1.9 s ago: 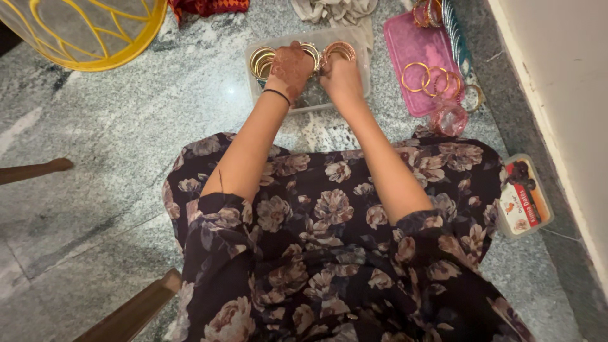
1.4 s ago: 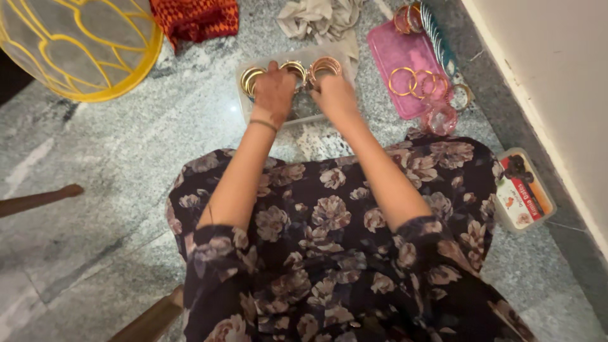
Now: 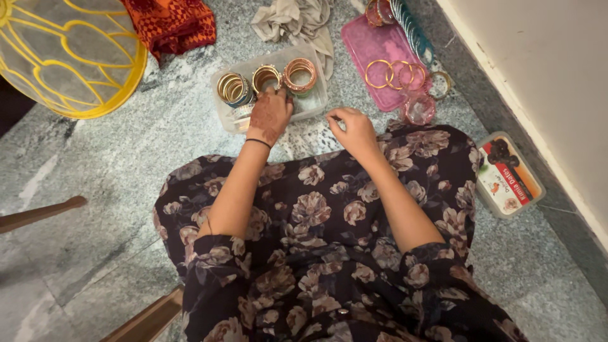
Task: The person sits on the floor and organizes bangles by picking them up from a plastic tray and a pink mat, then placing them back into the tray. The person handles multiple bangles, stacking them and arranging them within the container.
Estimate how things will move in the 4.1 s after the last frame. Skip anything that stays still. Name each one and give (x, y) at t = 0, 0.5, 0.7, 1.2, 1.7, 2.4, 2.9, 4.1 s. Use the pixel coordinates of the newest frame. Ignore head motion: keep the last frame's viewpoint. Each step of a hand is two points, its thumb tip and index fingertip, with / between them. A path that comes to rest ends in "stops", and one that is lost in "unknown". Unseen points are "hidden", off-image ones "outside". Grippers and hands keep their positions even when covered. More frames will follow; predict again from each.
plain gold bangles: (388, 74) (388, 74) (388, 74) (388, 74) (388, 74) (388, 79) (383, 71) (337, 131)
left hand: (289, 100)/(283, 96) (279, 96)/(280, 92) (281, 96)/(282, 95) (312, 87)/(304, 80) (315, 86)/(305, 81) (299, 159)/(297, 162) (302, 159)/(298, 163) (314, 149)/(318, 142)
right hand: (330, 120)/(330, 116) (328, 121)/(328, 117) (328, 121)/(327, 118) (329, 122)/(329, 118) (334, 119)/(335, 114) (390, 78)/(395, 78) (375, 88)/(380, 82) (339, 146)/(340, 142)

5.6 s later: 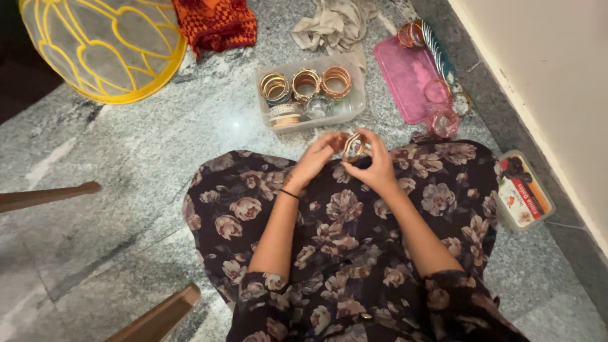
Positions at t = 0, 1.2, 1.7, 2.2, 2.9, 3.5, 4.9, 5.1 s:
plain gold bangles: (354, 147) (347, 150) (348, 148) (344, 143) (311, 79) (305, 74) stops
left hand: (337, 143)/(344, 134) (291, 96)/(282, 91) (294, 96)/(286, 93) (288, 93)/(289, 93) (282, 78)/(264, 60) (285, 75)/(271, 60) stops
right hand: (344, 163)/(359, 130) (339, 163)/(352, 133) (340, 161)/(354, 130) (338, 157)/(352, 125) (309, 91)/(321, 63) (301, 88)/(313, 61) (314, 92)/(314, 77) (313, 92)/(314, 84)

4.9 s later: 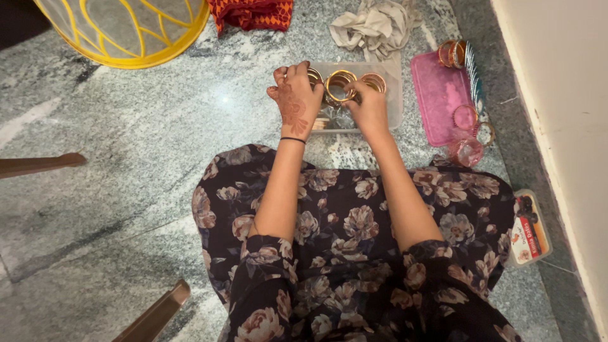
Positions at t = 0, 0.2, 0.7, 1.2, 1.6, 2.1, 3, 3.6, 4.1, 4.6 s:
pink striped bangle bunch: (465, 118) (465, 118) (465, 118) (465, 118) (465, 118) (465, 118) (465, 118) (467, 120) (458, 124) (384, 179)
left hand: (319, 85)/(308, 65) (319, 85)/(308, 66) (318, 86)/(308, 65) (318, 87)/(308, 66) (319, 87)/(308, 65) (320, 82)/(317, 66) (316, 77)/(317, 65) (319, 76)/(321, 63) (333, 88)/(337, 71) (359, 182)/(368, 175)
right hand: (344, 104)/(347, 89) (343, 104)/(346, 95) (340, 105)/(342, 94) (339, 106)/(343, 91) (338, 106)/(357, 87) (377, 106)/(391, 96) (480, 139)/(485, 139) (461, 131)/(467, 129) (446, 131)/(455, 128) (384, 198)/(386, 189)

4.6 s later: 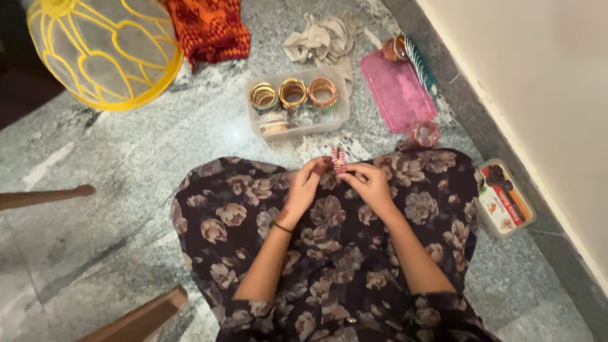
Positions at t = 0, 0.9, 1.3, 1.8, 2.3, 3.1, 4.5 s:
pink striped bangle bunch: (339, 160) (333, 158) (340, 163) (343, 163) (371, 129) (316, 93) (318, 89)
left hand: (319, 167)/(327, 159) (318, 162)/(330, 159) (334, 173)/(338, 162) (334, 172)/(339, 163) (313, 150)/(323, 144) (318, 153)/(325, 148) (321, 153)/(329, 149)
right hand: (343, 177)/(344, 168) (335, 177)/(347, 156) (334, 178)/(337, 146) (336, 177)/(338, 148) (378, 132)/(378, 121) (311, 98)/(309, 77) (310, 101)/(304, 82)

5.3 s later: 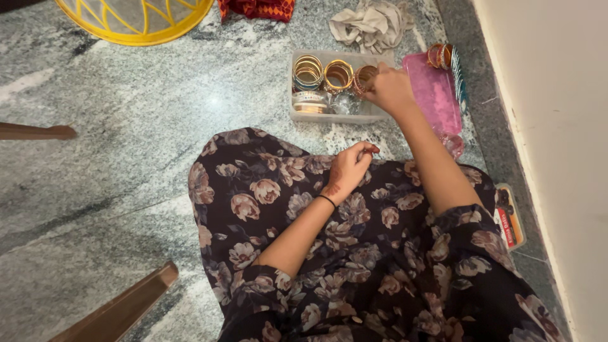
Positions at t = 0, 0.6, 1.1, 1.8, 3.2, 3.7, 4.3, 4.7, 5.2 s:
red and gold bangle stack: (440, 56) (440, 56) (440, 56) (440, 56) (440, 56) (437, 67) (425, 76) (426, 74) (428, 78)
teal bangle set: (459, 77) (459, 77) (459, 77) (459, 77) (459, 77) (459, 77) (463, 94) stops
left hand: (368, 154)/(375, 151) (368, 153)/(375, 150) (363, 159)/(368, 153) (357, 182)/(348, 177) (361, 178)/(349, 179) stops
right hand: (365, 97)/(369, 90) (377, 87)/(377, 72) (413, 135)/(416, 118) (406, 146)/(415, 130) (436, 79)/(457, 61) (435, 82)/(454, 68) (421, 85)/(441, 72) (404, 91)/(438, 62) (410, 101)/(434, 74)

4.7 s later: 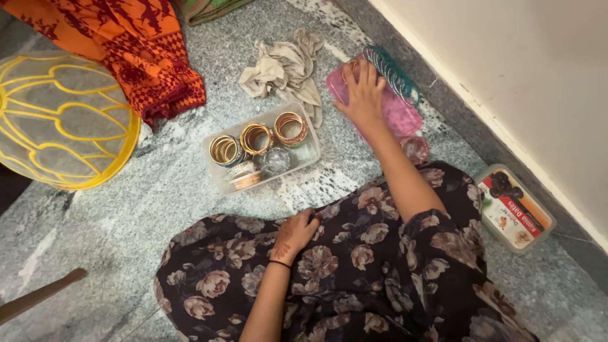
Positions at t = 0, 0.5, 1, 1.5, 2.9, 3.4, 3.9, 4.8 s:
red and gold bangle stack: (353, 72) (360, 73) (361, 75) (353, 87) (322, 189) (324, 195) (323, 195) (323, 127)
left hand: (320, 216)/(314, 216) (321, 218)/(314, 217) (320, 219)/(313, 217) (318, 218)/(312, 215) (302, 199)/(310, 178) (312, 213)/(312, 180) (317, 208)/(313, 180) (296, 183)/(312, 170)
right hand: (333, 106)/(346, 65) (346, 111)/(352, 76) (356, 98)/(365, 74) (345, 105)/(351, 96) (313, 223)/(314, 201) (313, 236)/(312, 188) (312, 236)/(306, 193) (307, 162)/(297, 128)

